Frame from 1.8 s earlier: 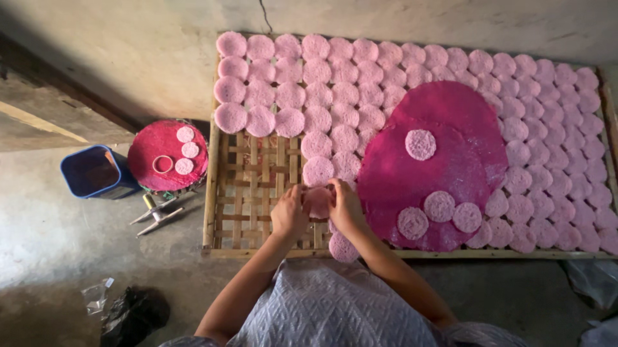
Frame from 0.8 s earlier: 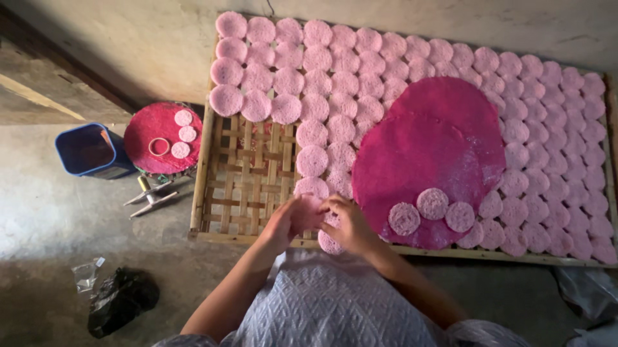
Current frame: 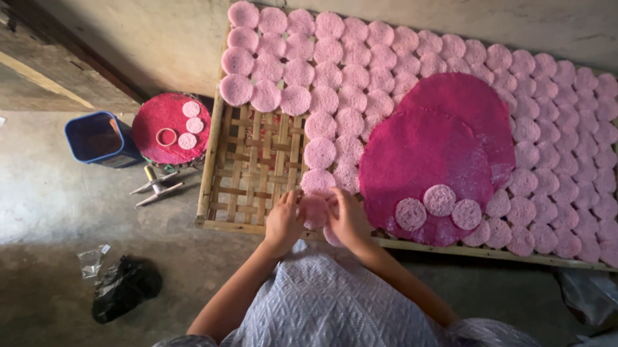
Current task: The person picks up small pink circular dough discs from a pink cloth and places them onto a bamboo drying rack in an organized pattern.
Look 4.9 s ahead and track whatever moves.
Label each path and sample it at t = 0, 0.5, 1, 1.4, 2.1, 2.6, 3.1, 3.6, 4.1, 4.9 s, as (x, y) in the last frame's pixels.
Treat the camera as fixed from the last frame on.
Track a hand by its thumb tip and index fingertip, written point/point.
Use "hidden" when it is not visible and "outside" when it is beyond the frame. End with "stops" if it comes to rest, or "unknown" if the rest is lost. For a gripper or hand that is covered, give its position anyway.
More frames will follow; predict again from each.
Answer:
pink dough disc: (335, 233) (340, 225) (332, 210) (297, 193) (291, 192) (287, 192) (287, 193) (286, 190) (289, 164) (307, 126)
left hand: (303, 209)/(301, 191) (303, 212)/(306, 193) (325, 206)/(328, 195) (289, 193)/(286, 196) (285, 192)/(283, 192) (282, 191)/(281, 192) (283, 191)/(282, 192) (282, 189)/(281, 190) (285, 164)/(284, 164) (291, 122)/(291, 109)
right hand: (326, 208)/(331, 188) (349, 220)/(353, 206) (349, 206)/(349, 198) (346, 207)/(351, 194) (347, 186)/(352, 175) (350, 183)/(350, 177) (351, 196)/(350, 189) (363, 148)/(366, 139) (352, 140)/(360, 127) (327, 132)/(336, 116)

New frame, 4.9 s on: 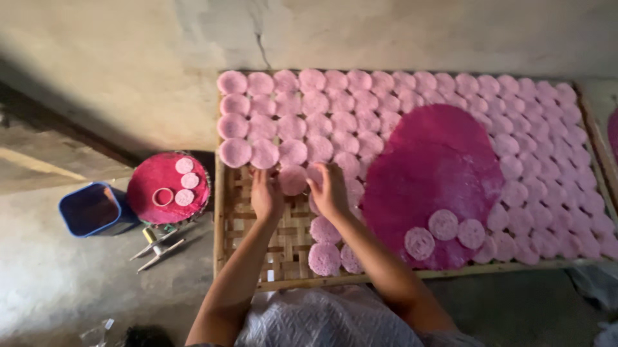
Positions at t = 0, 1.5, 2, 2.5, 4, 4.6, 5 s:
pink dough disc: (293, 179) hidden (279, 182) stops
pink dough disc: (419, 243) (243, 183) (254, 177) stops
pink dough disc: (443, 225) (443, 225) (443, 225) (445, 233) (203, 180) (223, 182) (223, 182)
pink dough disc: (471, 233) (471, 233) (471, 233) (471, 233) (471, 233) (443, 233) (472, 228)
left hand: (277, 178)/(276, 166) (236, 180)/(234, 173) (271, 190)/(268, 179) (393, 236)/(401, 216) (200, 182)/(188, 168) (382, 254)/(393, 238) (389, 255)/(396, 242)
right hand: (311, 182)/(318, 167) (256, 175)/(259, 172) (326, 183)/(331, 175) (429, 221)/(433, 220) (220, 172)/(221, 162) (424, 235)/(441, 231) (485, 227)/(483, 225)

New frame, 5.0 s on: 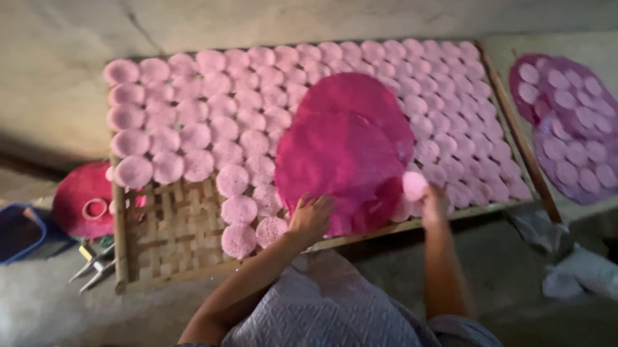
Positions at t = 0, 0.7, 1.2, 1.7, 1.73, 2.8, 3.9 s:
pink dough disc: (414, 185) (206, 181) (210, 188) stops
magenta round cloths: (345, 154) (345, 154) (345, 154) (335, 156) (336, 154) (376, 132) outside
left hand: (329, 222)/(335, 208) (193, 189)/(190, 182) (195, 190)/(185, 179) (234, 201)/(228, 188) (236, 201)/(231, 188) (319, 165)/(316, 156) (567, 175)/(565, 168)
right hand: (424, 181)/(422, 179) (210, 175)/(211, 166) (291, 148)/(297, 141) (382, 133)/(387, 129) (387, 128)/(392, 125) (408, 114)/(405, 104) outside

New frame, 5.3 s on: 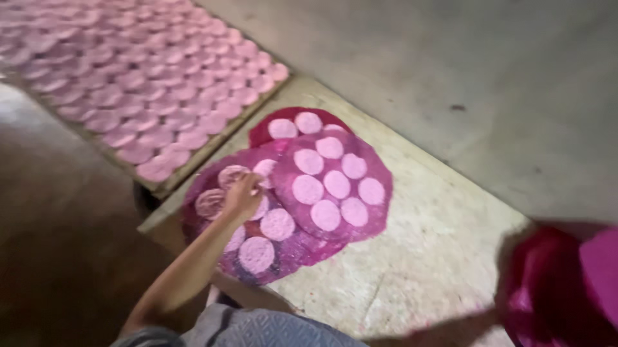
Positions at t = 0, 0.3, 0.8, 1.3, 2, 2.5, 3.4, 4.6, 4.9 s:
pink round mesh cloth: (333, 185) (341, 173) (344, 175) (209, 145) outside outside outside stops
pink dough disc: hidden hidden hidden hidden (153, 103) (153, 103) outside outside outside
left hand: (262, 190)/(261, 180) (289, 166)/(282, 154) (303, 148)/(301, 143) (130, 97)/(126, 89) outside outside outside outside outside

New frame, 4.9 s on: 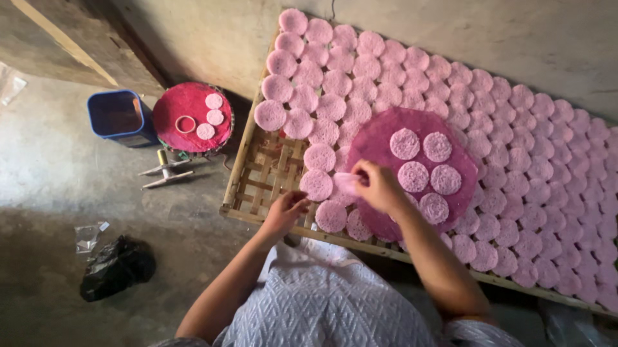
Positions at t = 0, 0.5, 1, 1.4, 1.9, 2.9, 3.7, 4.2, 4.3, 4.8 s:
pink dough disc: (348, 183) (310, 210) (313, 223) stops
pink dough disc: (399, 210) (399, 210) (412, 207) (342, 206) (283, 165) (305, 161) stops
pink dough disc: (413, 176) (413, 176) (413, 176) (413, 176) (413, 176) (404, 188) (278, 159) (274, 154) stops
pink dough disc: (405, 144) (405, 144) (405, 144) (405, 144) (405, 144) (405, 144) (405, 144) (405, 144) (412, 149) (322, 179)
left hand: (304, 200)/(303, 193) (297, 211)/(293, 199) (346, 213)/(346, 201) (328, 203)/(341, 206) (270, 172)/(266, 167) (280, 161)/(274, 153) (264, 164)/(265, 152) (263, 166)/(256, 149) (277, 174)/(272, 155) (307, 178)/(327, 183)
right hand: (353, 183)/(353, 178) (325, 227)/(323, 218) (417, 208)/(425, 198) (347, 225)/(350, 209) (288, 166)/(292, 158) (407, 190)/(413, 182) (283, 157)/(288, 140) (387, 141)/(394, 127) (412, 146)/(421, 132) (337, 184)/(339, 181)

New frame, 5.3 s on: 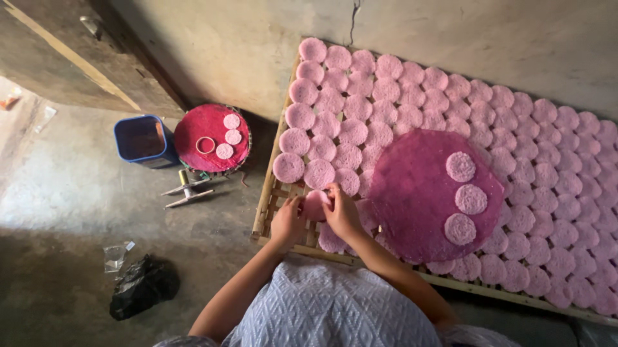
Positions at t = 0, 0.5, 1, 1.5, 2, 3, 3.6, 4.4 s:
pink dough disc: (460, 229) (460, 229) (482, 228) (369, 215) (276, 204) (289, 197) stops
pink dough disc: (471, 200) (471, 200) (471, 200) (471, 200) (471, 200) (495, 205) (311, 236) (313, 232)
left hand: (303, 209)/(304, 198) (324, 205)/(320, 189) (394, 235)/(411, 224) (343, 223)/(343, 207) (269, 207)/(264, 196) (381, 239)/(393, 229) (302, 239)/(301, 228) (391, 238)/(396, 226)
right hand: (324, 203)/(328, 187) (394, 198)/(404, 189) (478, 231)/(484, 232) (385, 215)/(381, 202) (287, 200)/(287, 190) (504, 203)/(505, 200) (322, 234)/(324, 222) (452, 182)/(461, 174)

